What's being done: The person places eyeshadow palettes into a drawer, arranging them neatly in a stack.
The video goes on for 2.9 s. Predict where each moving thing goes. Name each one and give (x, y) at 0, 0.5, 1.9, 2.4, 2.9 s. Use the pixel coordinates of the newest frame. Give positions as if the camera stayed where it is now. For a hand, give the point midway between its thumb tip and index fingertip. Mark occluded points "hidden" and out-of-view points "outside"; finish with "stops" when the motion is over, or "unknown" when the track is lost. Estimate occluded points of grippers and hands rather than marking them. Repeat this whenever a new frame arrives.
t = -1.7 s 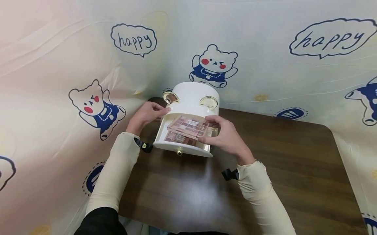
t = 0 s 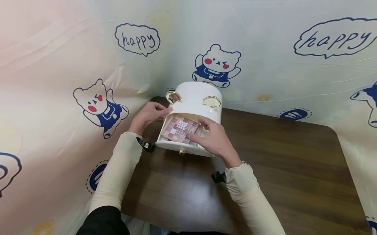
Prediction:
white drawer with gold knob: (184, 146) (184, 146) (185, 146) (186, 136) (189, 125)
right hand: (186, 127) (186, 142) (177, 152) (177, 144) (181, 130)

